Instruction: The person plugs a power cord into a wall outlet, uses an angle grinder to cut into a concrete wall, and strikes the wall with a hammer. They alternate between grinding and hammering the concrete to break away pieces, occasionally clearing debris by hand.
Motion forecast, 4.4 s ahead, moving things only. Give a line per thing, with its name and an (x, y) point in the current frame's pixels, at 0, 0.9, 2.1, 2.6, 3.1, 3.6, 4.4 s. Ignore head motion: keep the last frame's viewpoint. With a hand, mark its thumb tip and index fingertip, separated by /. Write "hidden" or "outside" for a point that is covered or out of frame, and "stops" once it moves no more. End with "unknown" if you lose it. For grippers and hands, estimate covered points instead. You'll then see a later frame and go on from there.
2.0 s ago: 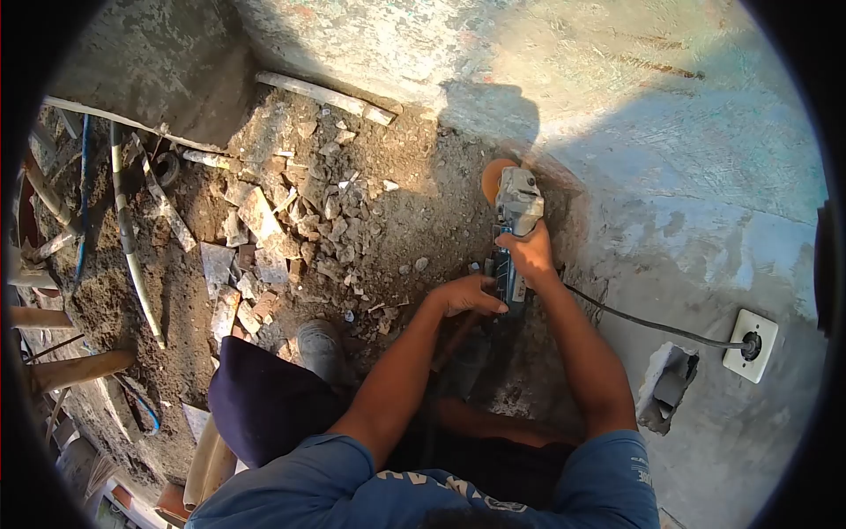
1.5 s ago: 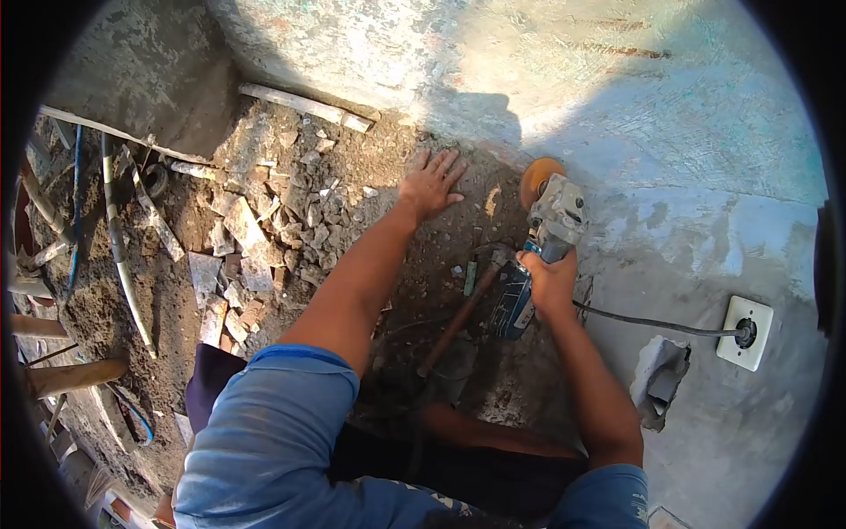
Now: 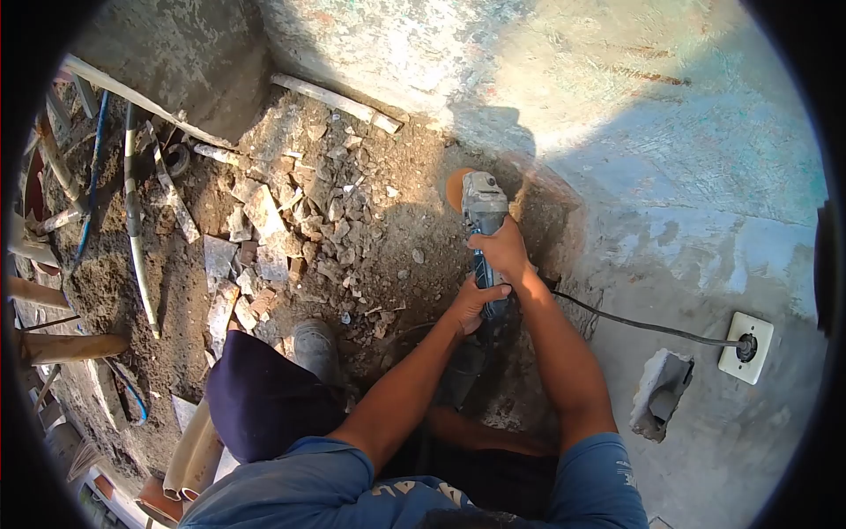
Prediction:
blue angle grinder: (485, 235) (483, 211) stops
left hand: (506, 290)/(505, 271) (508, 264)/(503, 248) stops
right hand: (471, 240)/(490, 220) (471, 223)/(490, 205) stops

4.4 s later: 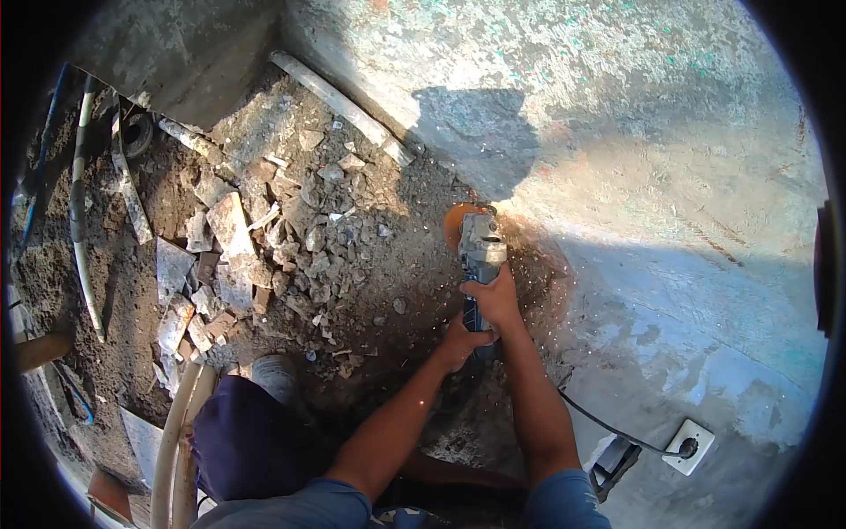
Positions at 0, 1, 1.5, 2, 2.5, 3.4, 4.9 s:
blue angle grinder: (481, 270) (481, 269) (492, 300) (449, 321) (381, 310) (345, 278) (343, 275)
claw hammer with wooden handle: hidden hidden hidden (488, 392) (488, 392) (473, 370) (546, 278)
left hand: (494, 335)/(491, 313) (493, 335)/(490, 312) (503, 374)/(493, 343) (464, 381)/(426, 355) (410, 365)/(381, 342) (378, 337)/(332, 325) (376, 334)/(339, 327)
right hand: (466, 285)/(484, 265) (467, 284)/(482, 263) (474, 320)/(499, 303) (428, 346)/(462, 315) (434, 326)/(450, 303) (457, 339)/(473, 331) (537, 275)/(549, 275)

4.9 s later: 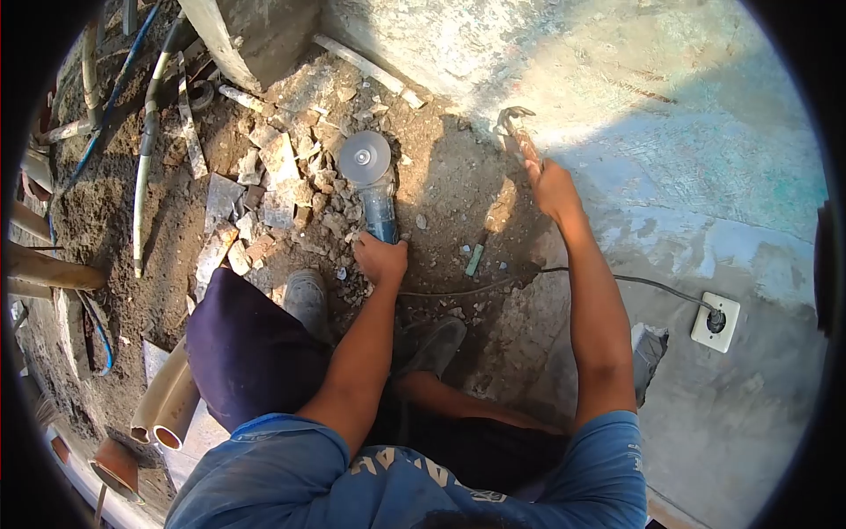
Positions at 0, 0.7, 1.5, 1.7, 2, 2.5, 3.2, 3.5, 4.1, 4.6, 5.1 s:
claw hammer with wooden handle: (531, 159) (525, 149) (547, 136) (518, 190) (528, 163) (538, 182) (513, 229) stops
right hand: (527, 163)/(539, 170) (519, 166)/(531, 169) (531, 163)/(539, 164) (514, 192)/(526, 194) (519, 186)/(530, 184) (535, 198)/(547, 203) (505, 180)/(512, 174) (493, 173)/(497, 170) (458, 184)/(459, 179) (461, 204)/(472, 197) (504, 232)/(516, 235)

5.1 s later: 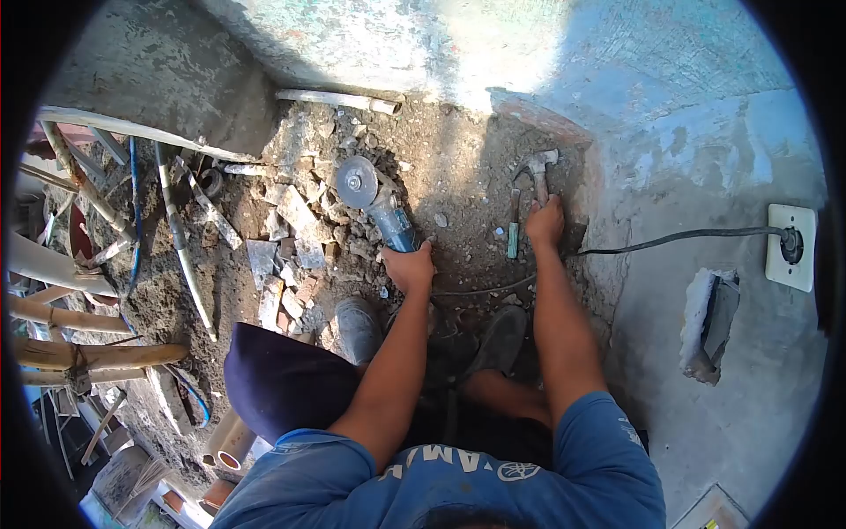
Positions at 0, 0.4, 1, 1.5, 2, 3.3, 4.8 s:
blue angle grinder: (382, 209) (380, 210) (386, 217) (386, 217) (386, 217) (461, 194) (485, 177)
claw hammer with wooden handle: (542, 201) (523, 190) (541, 209) (442, 183) (497, 193) (544, 213) hidden
left hand: (426, 244)/(394, 250) (425, 242)/(387, 245) (514, 336)/(510, 320) (517, 333)/(511, 323) (521, 320)/(518, 305) (480, 249)/(477, 226) (526, 234)/(503, 212)
right hand: (533, 200)/(549, 199) (527, 157)/(529, 169) (558, 163)/(554, 177) (456, 139)/(445, 151) (500, 150)/(497, 166) (468, 180)/(478, 157) (471, 188)/(493, 168)

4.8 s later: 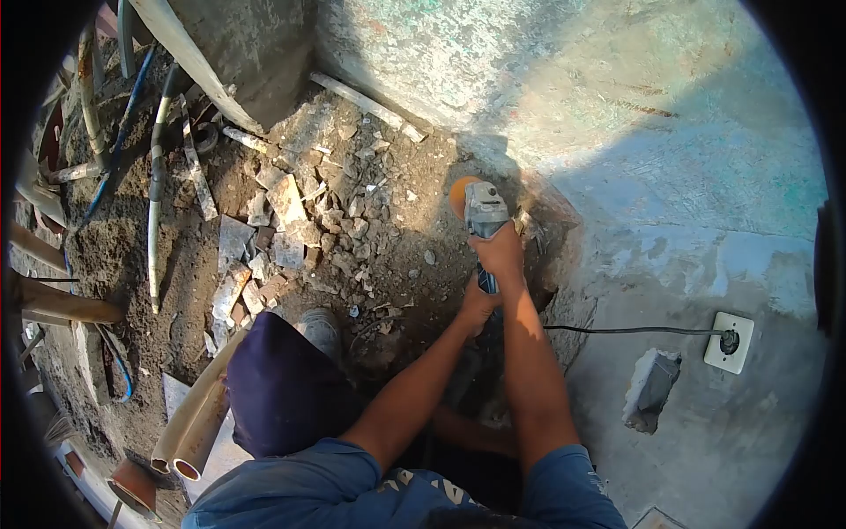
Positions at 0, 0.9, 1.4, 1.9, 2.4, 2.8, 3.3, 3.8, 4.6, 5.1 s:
blue angle grinder: (486, 231) (479, 207) (478, 201) stops
left hand: (514, 293)/(494, 267) (510, 262)/(494, 248) (511, 247)/(492, 235) (510, 248)/(488, 236) (511, 251)/(492, 240) (509, 250)/(490, 237) (509, 253)/(490, 239) (505, 246)/(485, 232) (508, 250)/(492, 239) (507, 249)/(491, 237)
right hand: (475, 239)/(497, 226) (469, 210)/(493, 201) (468, 209)/(492, 201) (465, 208)/(490, 199) (467, 210)/(492, 202) (466, 210)/(490, 202) (465, 210)/(491, 201) (461, 205)/(483, 197) (463, 208)/(490, 202) (464, 208)/(491, 201)

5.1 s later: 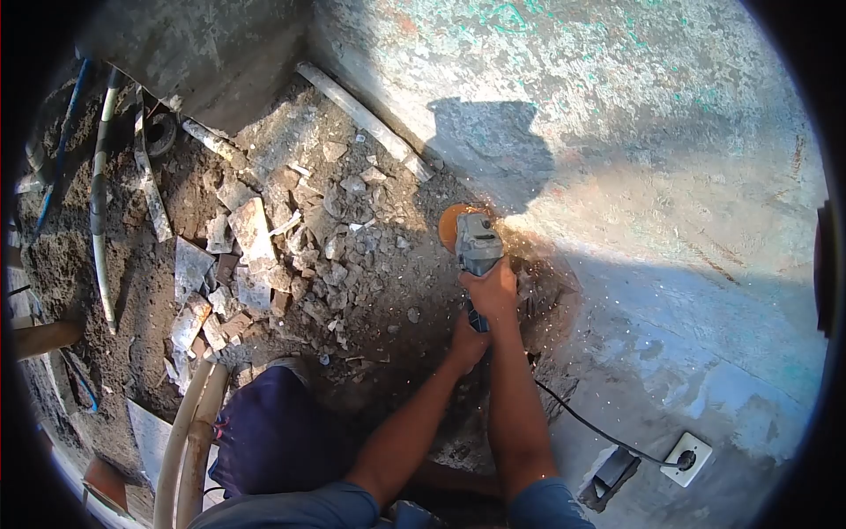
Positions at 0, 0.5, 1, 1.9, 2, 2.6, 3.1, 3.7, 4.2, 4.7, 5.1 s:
blue angle grinder: (477, 259) (482, 259) (478, 259) (477, 259) (477, 259) (467, 282) (440, 312) (361, 319) (347, 306) stops
claw hammer with wooden handle: hidden hidden hidden hidden hidden hidden (514, 364) (518, 362) (502, 360) (547, 326) (536, 294)
left hand: (502, 325)/(485, 302) (504, 328)/(487, 306) (501, 325)/(485, 302) (498, 329)/(483, 301) (498, 329)/(482, 301) (494, 352)/(473, 319) (451, 375)/(411, 353) (388, 375)/(351, 360) (371, 365)/(339, 355) stops
right hand: (464, 275)/(495, 267) (467, 275)/(497, 268) (463, 275)/(493, 267) (463, 273)/(494, 266) (463, 273)/(493, 266) (448, 299)/(488, 281) (414, 332)/(444, 311) (480, 334)/(502, 340) (494, 331)/(484, 333) (523, 326)/(534, 310) (543, 281)/(556, 274)

